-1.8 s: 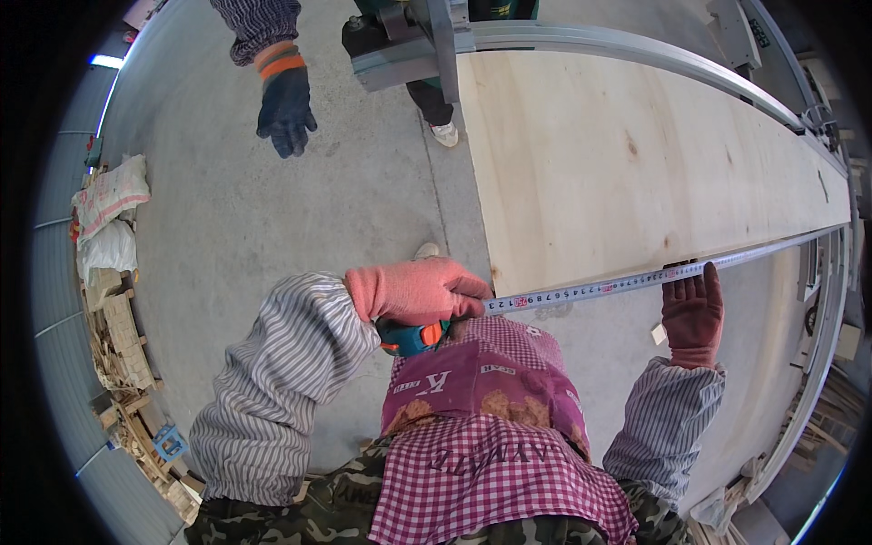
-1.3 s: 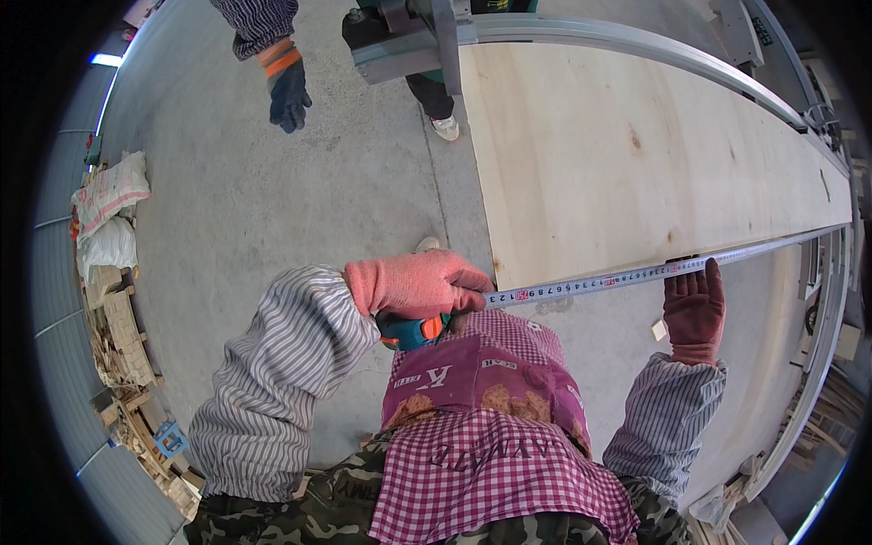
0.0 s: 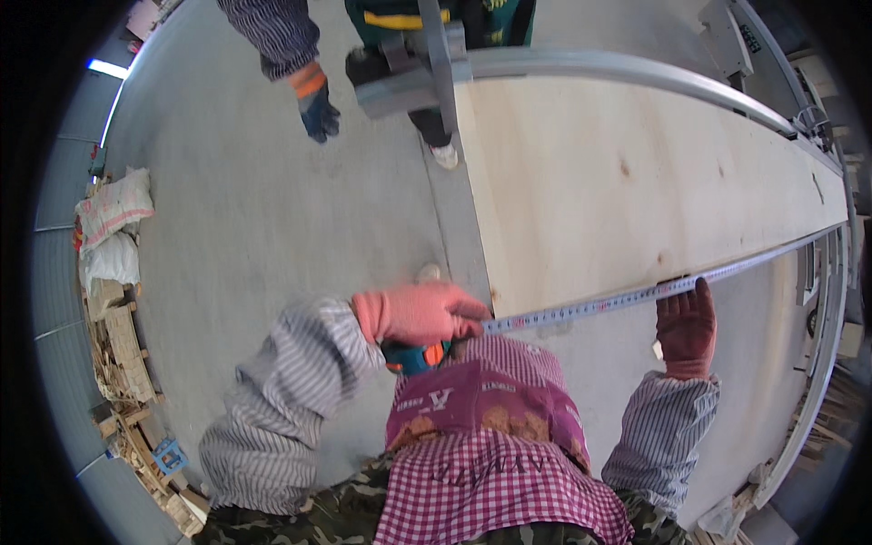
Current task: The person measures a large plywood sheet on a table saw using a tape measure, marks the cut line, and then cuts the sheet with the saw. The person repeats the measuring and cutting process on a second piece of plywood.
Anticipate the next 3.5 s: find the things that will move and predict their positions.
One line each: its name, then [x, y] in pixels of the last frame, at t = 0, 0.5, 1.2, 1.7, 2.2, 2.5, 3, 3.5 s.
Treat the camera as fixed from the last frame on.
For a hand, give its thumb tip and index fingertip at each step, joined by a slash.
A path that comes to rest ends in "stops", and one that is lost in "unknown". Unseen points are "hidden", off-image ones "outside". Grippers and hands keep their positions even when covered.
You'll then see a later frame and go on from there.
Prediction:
right hand: [704, 287]/[690, 270] [703, 289]/[685, 273] [706, 285]/[691, 269] [706, 288]/[692, 271] [697, 255]/[685, 255] [694, 260]/[689, 262] stops

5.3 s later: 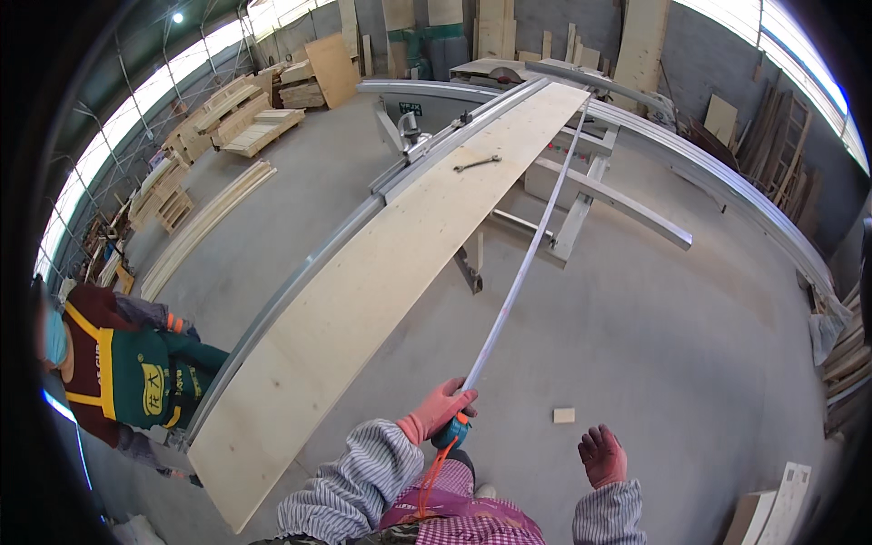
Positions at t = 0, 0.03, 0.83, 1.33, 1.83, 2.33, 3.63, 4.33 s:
teal and orange tape measure: [451, 431] [458, 418] [548, 224] [575, 184] [557, 178] [544, 214] [462, 178] [462, 178]
black open-ended wrench: [477, 163] [477, 163] [477, 163] [477, 163] [477, 163] [478, 169] [486, 110] [482, 109]
left hand: [470, 401]/[466, 392] [480, 383]/[476, 377] [556, 205]/[547, 211] [578, 156]/[569, 159] [555, 170]/[537, 163] [525, 206]/[506, 211] [506, 174]/[488, 166] [507, 175]/[489, 166]
right hand: [601, 438]/[594, 435] [607, 420]/[600, 417] [598, 181]/[595, 190] [586, 133]/[582, 137] [547, 156]/[534, 150] [488, 178]/[481, 174] [487, 117]/[490, 120] [484, 114]/[489, 116]

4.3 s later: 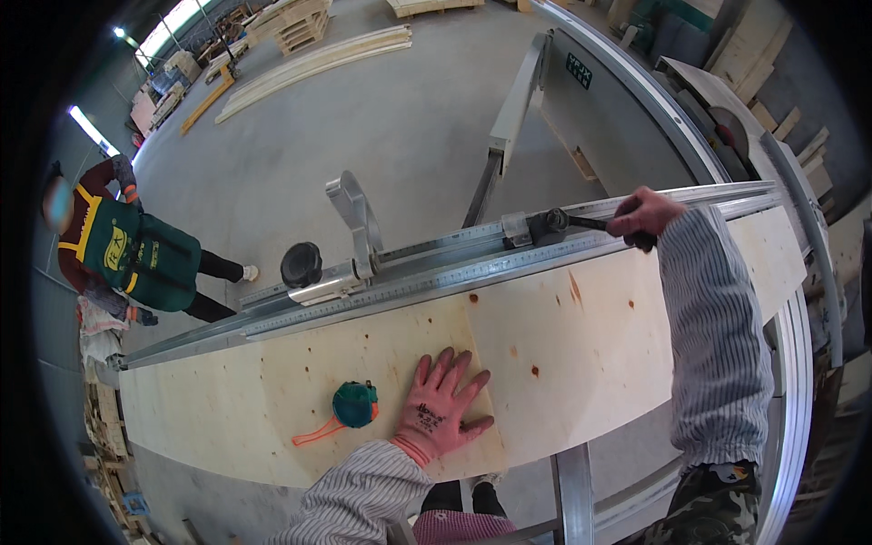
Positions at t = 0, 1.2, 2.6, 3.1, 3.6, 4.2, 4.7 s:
black open-ended wrench: [602, 225] hidden [518, 275] [501, 173] [620, 208] [584, 288] [565, 274]
right hand: [606, 229]/[617, 235] [555, 139]/[563, 128] [501, 343]/[512, 311] [456, 159]/[467, 145] [643, 180]/[645, 196] [612, 302]/[594, 330] [558, 282]/[550, 293]

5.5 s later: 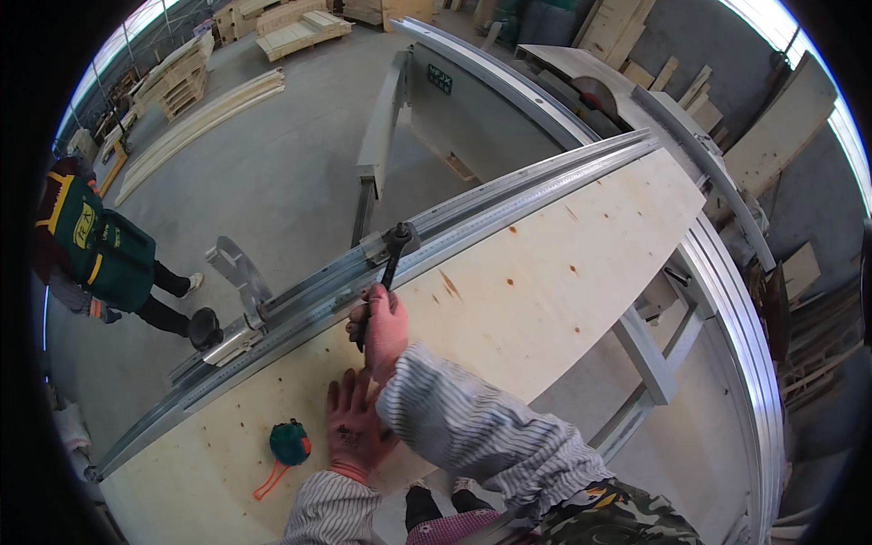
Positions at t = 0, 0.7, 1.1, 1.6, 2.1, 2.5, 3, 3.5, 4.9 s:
teal and orange tape measure: [289, 441] [289, 441] [289, 441] [303, 437] [291, 446] [322, 462] [437, 512] [411, 544] [484, 462]
black open-ended wrench: [386, 279] [385, 263] [356, 276] [347, 274] [335, 270] stops
left hand: [402, 427]/[384, 380] [397, 418]/[381, 384] [358, 458]/[339, 434] [320, 442]/[290, 415] [306, 447]/[279, 424] [331, 465]/[319, 444] [462, 518]/[428, 478] [421, 544]/[407, 520] [505, 447]/[499, 456]
right hand: [379, 285]/[366, 295] [374, 270]/[364, 281] [360, 289]/[364, 282] [347, 310]/[342, 285] [566, 338]/[566, 346] [569, 314]/[552, 321] [490, 462]/[476, 459] [545, 467]/[538, 472] [628, 433]/[616, 427]

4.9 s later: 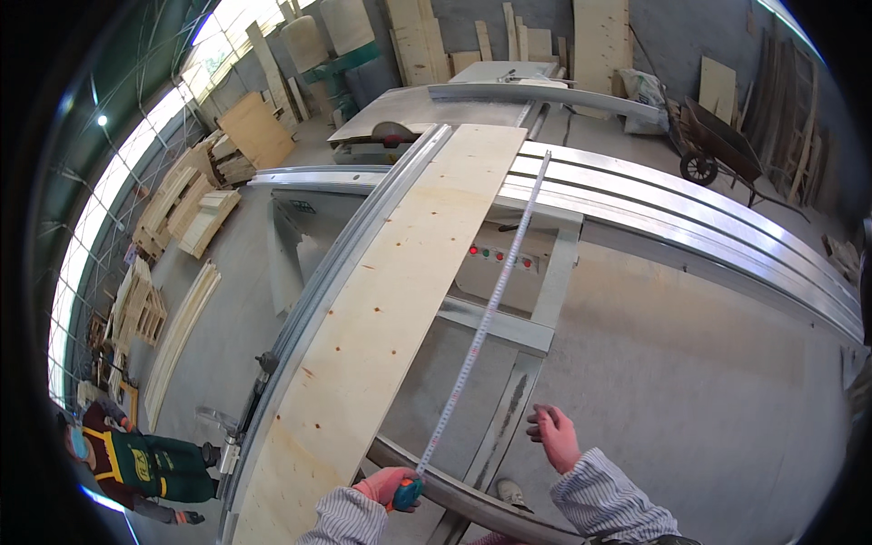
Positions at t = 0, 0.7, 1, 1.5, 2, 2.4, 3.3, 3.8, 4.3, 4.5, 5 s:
teal and orange tape measure: [406, 493] [394, 467] [355, 528] outside hidden hidden hidden hidden hidden hidden hidden
left hand: [417, 475]/[423, 484] [401, 448]/[406, 454] [363, 516]/[363, 520] outside unknown
right hand: [540, 410]/[533, 408] [559, 425]/[548, 423] [515, 452]/[505, 450] outside outside outside outside outside outside outside outside

